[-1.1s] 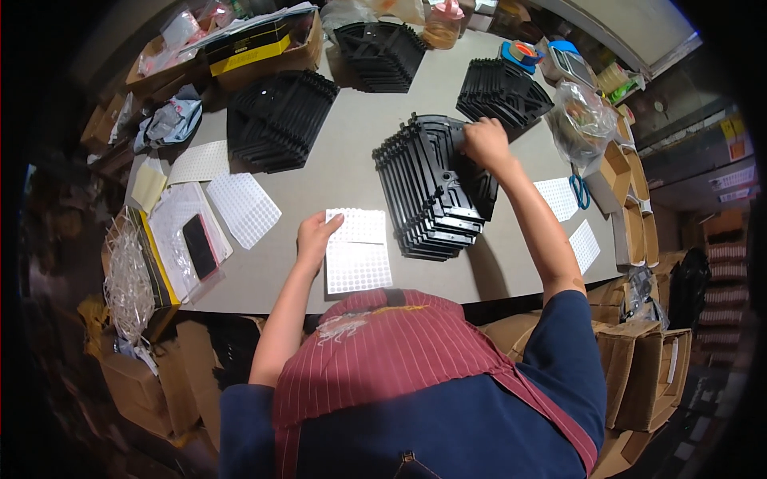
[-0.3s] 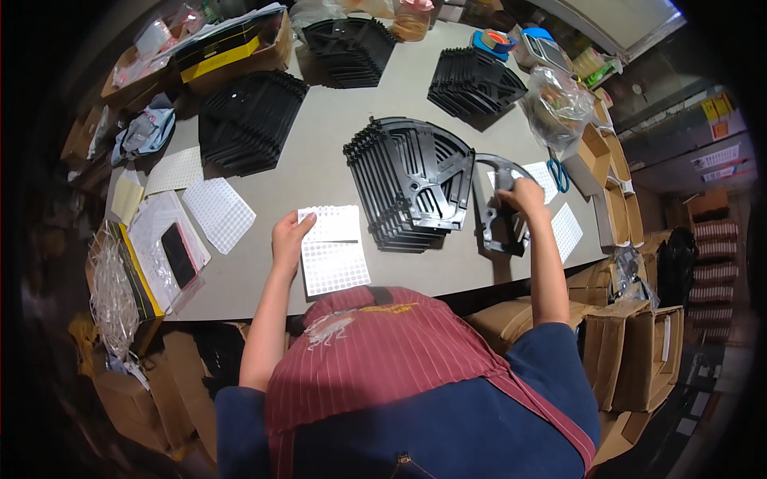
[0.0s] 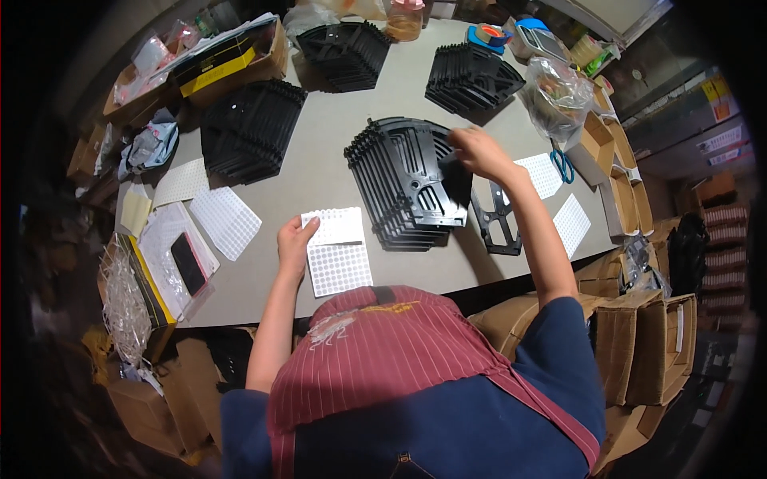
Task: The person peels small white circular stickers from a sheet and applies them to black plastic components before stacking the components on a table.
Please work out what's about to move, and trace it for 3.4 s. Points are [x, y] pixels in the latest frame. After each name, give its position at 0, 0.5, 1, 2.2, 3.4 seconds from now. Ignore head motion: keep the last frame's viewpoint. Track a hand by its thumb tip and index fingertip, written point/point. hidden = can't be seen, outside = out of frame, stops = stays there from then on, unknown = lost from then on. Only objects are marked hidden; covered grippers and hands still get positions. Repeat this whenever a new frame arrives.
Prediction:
black fan-shaped plastic component: [429, 172] [432, 171] [480, 152] [502, 195] hidden
black fan-shaped plastic component: hidden hidden [419, 167] [421, 172] [503, 200]
right hand: [461, 153]/[456, 145] [426, 142]/[436, 122] [479, 141]/[497, 149] [407, 159]/[405, 158] [501, 188]/[518, 187]

